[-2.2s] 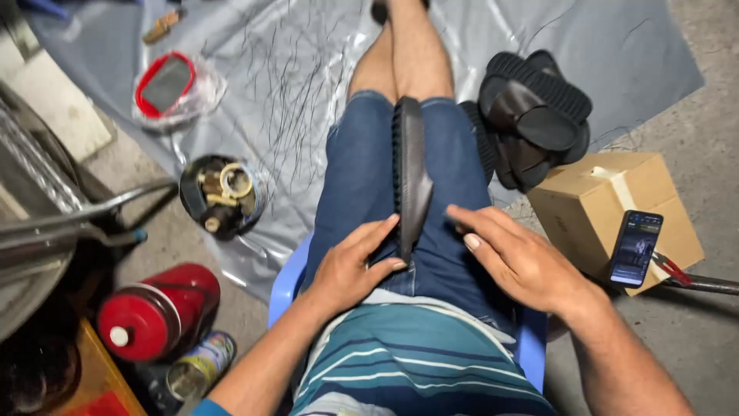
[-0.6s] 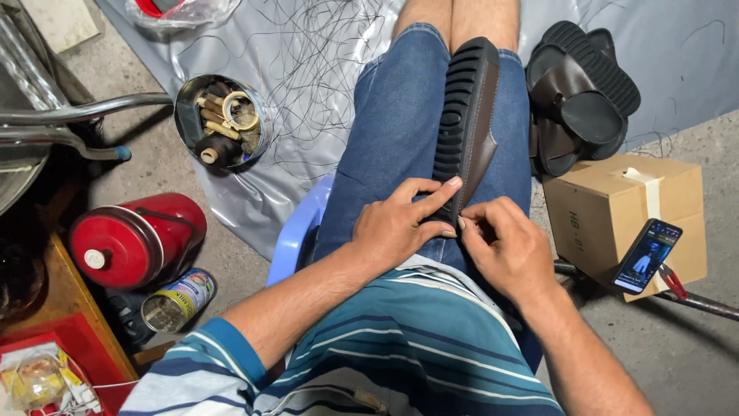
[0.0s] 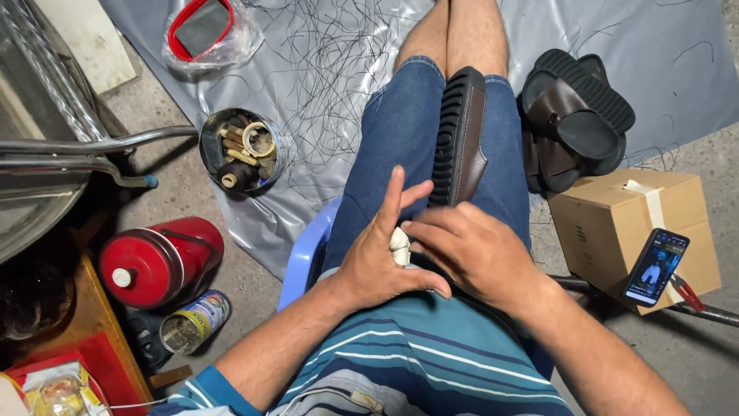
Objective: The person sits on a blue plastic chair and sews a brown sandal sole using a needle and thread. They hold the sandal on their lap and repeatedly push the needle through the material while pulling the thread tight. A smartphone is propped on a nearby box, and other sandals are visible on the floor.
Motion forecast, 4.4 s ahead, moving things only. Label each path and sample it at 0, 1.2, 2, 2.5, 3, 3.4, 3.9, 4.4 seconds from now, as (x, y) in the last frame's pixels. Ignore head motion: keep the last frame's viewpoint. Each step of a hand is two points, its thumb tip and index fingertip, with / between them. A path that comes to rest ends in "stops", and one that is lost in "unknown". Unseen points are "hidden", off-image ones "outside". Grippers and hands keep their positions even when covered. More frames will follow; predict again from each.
brown sandal with black ridged sole: (460, 144) (456, 152) (456, 164) stops
wooden-handled sewing awl: (425, 245) (463, 242) (510, 235) (500, 240) (509, 242) (555, 128) (524, 14) (548, 169)
left hand: (451, 297)/(397, 169) (434, 240)/(457, 210) (198, 166)/(202, 152) unknown
right hand: (413, 246)/(403, 229) (457, 251)/(447, 231) (503, 252)/(501, 228) (481, 242)/(477, 236) (490, 241)/(485, 238) (536, 133)/(538, 126) (504, 36)/(516, 27) (546, 186)/(544, 156)

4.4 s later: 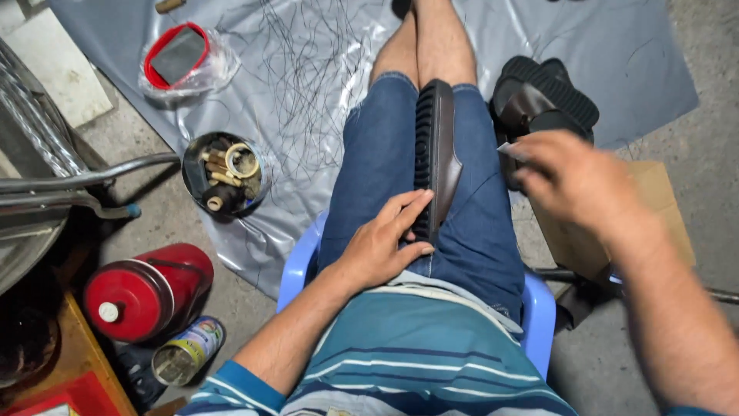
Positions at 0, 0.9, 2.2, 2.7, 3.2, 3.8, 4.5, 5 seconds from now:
wooden-handled sewing awl: (522, 162) (459, 229) (456, 223) (452, 225) (449, 222) (509, 221) hidden hidden
left hand: (427, 249)/(428, 193) (429, 238)/(431, 190) (429, 235)/(423, 185) (420, 237)/(426, 230) (408, 235)/(409, 213) (416, 232)/(437, 200) (434, 231)/(437, 224) (430, 246)/(435, 240)
right hand: (522, 177)/(517, 150) (472, 233)/(450, 223) (445, 224)/(440, 216) (447, 227)/(439, 220) (442, 228)/(436, 220) (521, 239)/(488, 205) (454, 224)/(453, 231) (500, 205)/(490, 204)

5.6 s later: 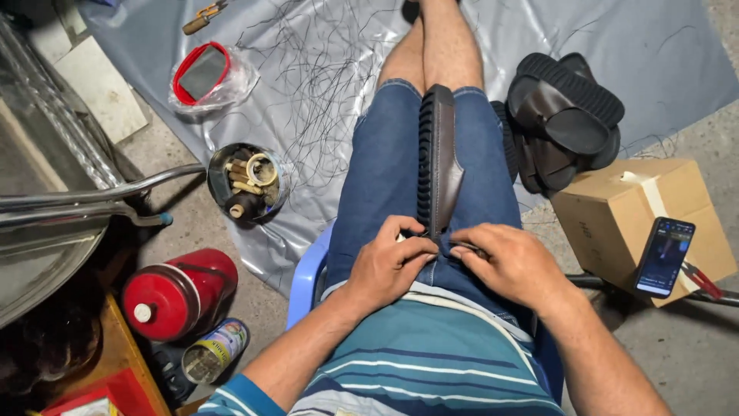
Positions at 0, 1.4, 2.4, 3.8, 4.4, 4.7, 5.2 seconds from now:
wooden-handled sewing awl: (470, 247) (463, 218) (456, 228) (460, 226) (456, 228) (452, 229) (508, 237)
black sewing thread: (440, 246) (436, 221) hidden hidden hidden hidden (459, 229)
left hand: (428, 255)/(434, 251) (402, 275)/(414, 261) (405, 235)/(416, 199) (437, 241)/(432, 189) (420, 232)/(429, 230) (412, 235)/(439, 207) (445, 230)/(450, 222)
right hand: (457, 254)/(452, 237) (441, 217)/(442, 213) (470, 235)/(446, 223) (450, 230)/(444, 220) (451, 233)/(440, 218) (460, 241)/(442, 219) (500, 241)/(478, 203)

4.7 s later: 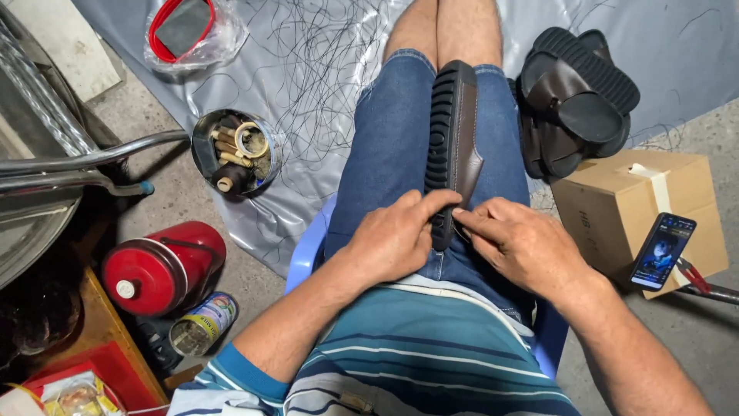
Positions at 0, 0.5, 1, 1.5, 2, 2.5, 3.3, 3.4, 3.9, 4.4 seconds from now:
wooden-handled sewing awl: (468, 224) (529, 238) (491, 236) (508, 232) (496, 211) (568, 180) (482, 214) (482, 214) (474, 217) (481, 215)
black sewing thread: hidden (476, 226) (454, 245) (468, 236) (464, 216) (506, 185) (474, 231) (474, 231) hidden hidden
left hand: (424, 230)/(455, 201) (461, 226)/(466, 218) (443, 249)/(451, 243) (433, 253)/(447, 232) (447, 264)/(458, 217) (334, 170)/(340, 176) (445, 229)/(450, 174) (445, 228)/(451, 175) (450, 227)/(453, 176) (439, 227)/(437, 184)
right hand: (475, 238)/(457, 213) (520, 242)/(499, 199) (469, 243)/(466, 237) (494, 231)/(491, 201) (471, 205)/(469, 200) (562, 205)/(550, 166) (494, 219)/(465, 208) (492, 220)/(463, 208) (482, 227)/(459, 210) (466, 220)/(461, 208)

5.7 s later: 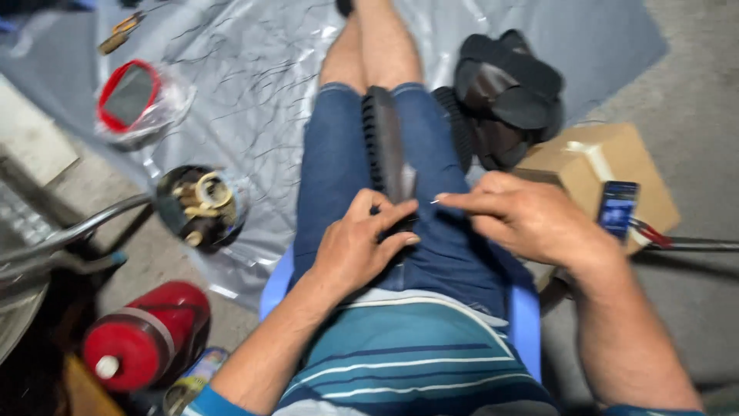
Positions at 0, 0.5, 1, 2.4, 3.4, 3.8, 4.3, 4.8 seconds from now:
brown sandal with black ridged sole: (388, 162) (404, 172) (407, 171) (396, 165) (380, 159) stops
wooden-handled sewing awl: (453, 205) (435, 214) (633, 99) (431, 206) (412, 210) (414, 211) (420, 208) (410, 214)
black sewing thread: hidden (412, 232) (445, 244) hidden (409, 224) (399, 222) (385, 220) (371, 217)
left hand: (409, 237)/(409, 205) (397, 243)/(399, 234) (399, 253)/(401, 244) (367, 233)/(378, 209) (385, 231)/(378, 178) (395, 229)/(385, 178) (398, 228)/(385, 178) (357, 266)/(363, 261)
right hand: (475, 218)/(440, 198) (426, 225)/(440, 230) (616, 85)/(637, 44) (413, 213)/(410, 209) (426, 209)/(396, 208) (425, 223)/(402, 213) (411, 213)/(402, 205) (408, 217)/(400, 212)

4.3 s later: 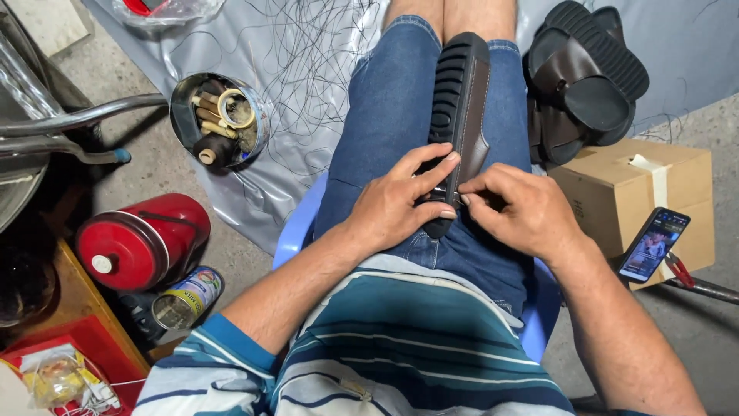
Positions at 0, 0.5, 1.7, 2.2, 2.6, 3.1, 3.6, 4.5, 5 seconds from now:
brown sandal with black ridged sole: (458, 133) (456, 134) (479, 150) (477, 174) (460, 165) (435, 169) (457, 159) (445, 178) (444, 169)
wooden-handled sewing awl: (483, 198) (471, 202) (487, 237) (483, 249) (479, 252) (516, 262) (507, 260) (521, 241) (508, 245)
black sewing thread: (448, 204) (435, 197) (453, 244) (446, 242) (457, 244) (472, 247) (468, 248) (454, 239) (452, 240)
left hand: (454, 214)/(457, 156) (406, 247)/(413, 242) (449, 253)/(441, 230) (440, 253)/(438, 233) (426, 255)/(465, 222) (454, 263)/(463, 216) (456, 254)/(463, 245) (429, 252)/(435, 239) (439, 240)/(446, 232)
right hand: (470, 200)/(463, 189) (469, 205)/(461, 197) (477, 242)/(472, 234) (480, 254)/(474, 245) (499, 270)/(472, 242) (544, 290)/(494, 251) (485, 271)/(481, 224) (479, 231)/(474, 235) (460, 245)/(471, 188)

